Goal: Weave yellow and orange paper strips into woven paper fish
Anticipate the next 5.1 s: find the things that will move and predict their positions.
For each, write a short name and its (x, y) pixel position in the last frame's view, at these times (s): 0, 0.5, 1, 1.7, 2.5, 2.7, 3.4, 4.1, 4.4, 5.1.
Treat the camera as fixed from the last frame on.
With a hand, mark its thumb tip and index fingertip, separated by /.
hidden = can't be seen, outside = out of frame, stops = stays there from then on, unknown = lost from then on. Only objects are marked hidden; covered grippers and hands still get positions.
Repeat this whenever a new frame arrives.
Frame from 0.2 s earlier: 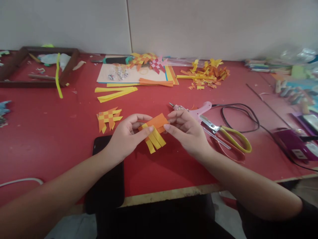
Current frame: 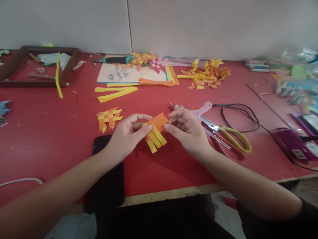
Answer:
yellow and orange woven paper piece with long loose ends: (156, 131) (155, 129) (154, 131) (152, 128) (157, 124) (156, 125) (154, 125) (158, 128) (159, 132) (159, 130)
left hand: (154, 124)/(152, 120) (155, 125)/(150, 115) (156, 127)/(152, 123) (147, 121)/(150, 114) (154, 126)/(147, 112) (153, 126)/(148, 115) (152, 122)/(148, 116) (155, 136)/(150, 113) (152, 136)/(153, 134) (155, 129)/(152, 130)
right hand: (164, 125)/(169, 118) (165, 123)/(171, 121) (165, 128)/(171, 128) (162, 129)/(168, 117) (165, 124)/(172, 122) (165, 124)/(171, 123) (164, 126)/(170, 123) (162, 128)/(171, 120) (161, 131)/(171, 121) (162, 131)/(170, 120)

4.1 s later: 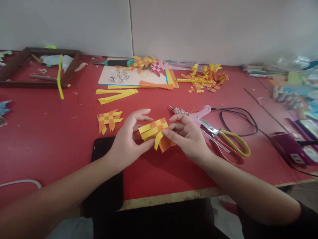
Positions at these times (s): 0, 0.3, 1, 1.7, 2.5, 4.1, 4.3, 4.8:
yellow and orange woven paper piece with long loose ends: (158, 131) (159, 134) (160, 133) (158, 136) (157, 131) (151, 124) (150, 123) (152, 125)
pink hot glue gun: (194, 116) (194, 116) (194, 116) (194, 116) (194, 116) hidden (193, 133) (191, 132)
left hand: (155, 139)/(150, 116) (152, 139)/(154, 136) (155, 131)/(152, 133) (150, 144)/(157, 126) (159, 137)/(151, 123) (152, 129)/(147, 121) stops
right hand: (162, 130)/(171, 123) (161, 134)/(171, 124) (162, 134)/(170, 123) (161, 135)/(169, 120) (165, 138)/(161, 136) unknown

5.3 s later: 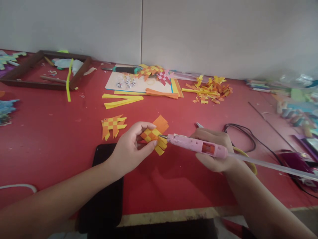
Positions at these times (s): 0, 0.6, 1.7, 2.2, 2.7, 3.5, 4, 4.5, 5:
yellow and orange woven paper piece with long loose ends: (156, 135) (155, 135) (157, 134) (159, 135) (163, 147) (162, 144) (163, 141) (167, 136) (163, 145)
pink hot glue gun: (196, 145) (196, 145) hidden (184, 134) (188, 132) stops
left hand: (157, 140)/(154, 130) (156, 140)/(154, 130) (154, 134)/(154, 129) (157, 137)/(154, 135) (164, 149)/(160, 131) (167, 150)/(160, 134) (165, 143)/(160, 129) (154, 129)/(152, 126) (170, 159)/(165, 127)

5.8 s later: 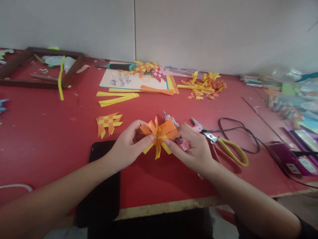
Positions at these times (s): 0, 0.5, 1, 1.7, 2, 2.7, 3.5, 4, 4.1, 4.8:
yellow and orange woven paper piece with long loose ends: (158, 137) (157, 133) (154, 127) (155, 129) (155, 128) (154, 128) (151, 125) stops
pink hot glue gun: (179, 131) (181, 131) (215, 111) (184, 140) (184, 140) (182, 140) (183, 132) (180, 129) (180, 128) (184, 129)
left hand: (155, 135)/(152, 134) (154, 132)/(152, 134) (150, 128)/(146, 130) (150, 132)/(150, 131) (151, 132)/(150, 131) (149, 133)/(149, 131) (150, 129)/(146, 130) (148, 127)/(146, 129) (148, 126)/(147, 128) (149, 129)/(143, 133)
right hand: (166, 140)/(173, 146) (192, 133)/(180, 122) (199, 124)/(194, 116) (185, 139)/(185, 141) (186, 139)/(188, 142) (184, 138)/(185, 140) (190, 142)/(181, 133) unknown

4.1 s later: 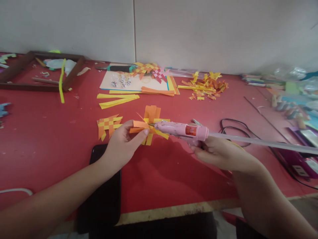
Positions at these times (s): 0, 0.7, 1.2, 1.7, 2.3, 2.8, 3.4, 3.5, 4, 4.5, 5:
yellow and orange woven paper piece with long loose ends: (151, 125) (152, 127) (153, 129) (153, 128) (152, 126) (152, 125) (150, 124) (150, 124) (149, 125) (153, 126) (156, 129)
pink hot glue gun: (181, 130) (186, 131) (187, 134) (188, 136) (188, 135) (189, 136) (187, 139) (187, 139) (184, 138) (194, 119) (189, 124)
left hand: (149, 128)/(147, 130) (150, 131)/(144, 135) (151, 132)/(149, 133) (151, 132)/(150, 132) (151, 131)/(147, 131) (151, 131)/(147, 129) (149, 130)/(146, 128) (149, 130)/(146, 128) (151, 131)/(146, 131) (145, 125)/(148, 131) (157, 139)/(141, 131)
right hand: (196, 145)/(200, 149) (193, 141)/(193, 142) (193, 139)/(192, 142) (194, 138)/(194, 144) (195, 138)/(191, 139) (196, 138)/(195, 143) (194, 139)/(195, 144) (194, 139)/(196, 145) (192, 139)/(187, 139) (200, 126)/(195, 118) (191, 136)/(186, 127)

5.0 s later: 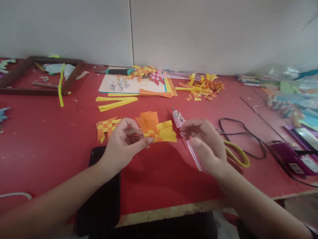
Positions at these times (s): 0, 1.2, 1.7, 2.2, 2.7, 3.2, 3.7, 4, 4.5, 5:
yellow and orange woven paper piece with long loose ends: (154, 131) (162, 146) (161, 148) (161, 148) (160, 147) (155, 139) (157, 142) (158, 137) (158, 140) (165, 154)
left hand: (155, 140)/(140, 133) (160, 154)/(163, 151) (161, 155)/(159, 158) (162, 151)/(161, 153) (160, 149)/(158, 152) (155, 138)/(153, 138) (157, 139)/(152, 142) (163, 151)/(156, 132) (161, 151)/(156, 133) (155, 148)/(159, 150)
right hand: (187, 136)/(183, 128) (163, 152)/(164, 156) (165, 154)/(167, 157) (165, 152)/(165, 157) (164, 152)/(164, 158) (164, 146)/(165, 148) (168, 144)/(169, 151) (170, 144)/(168, 148) (166, 148)/(170, 154) (168, 155)/(164, 152)

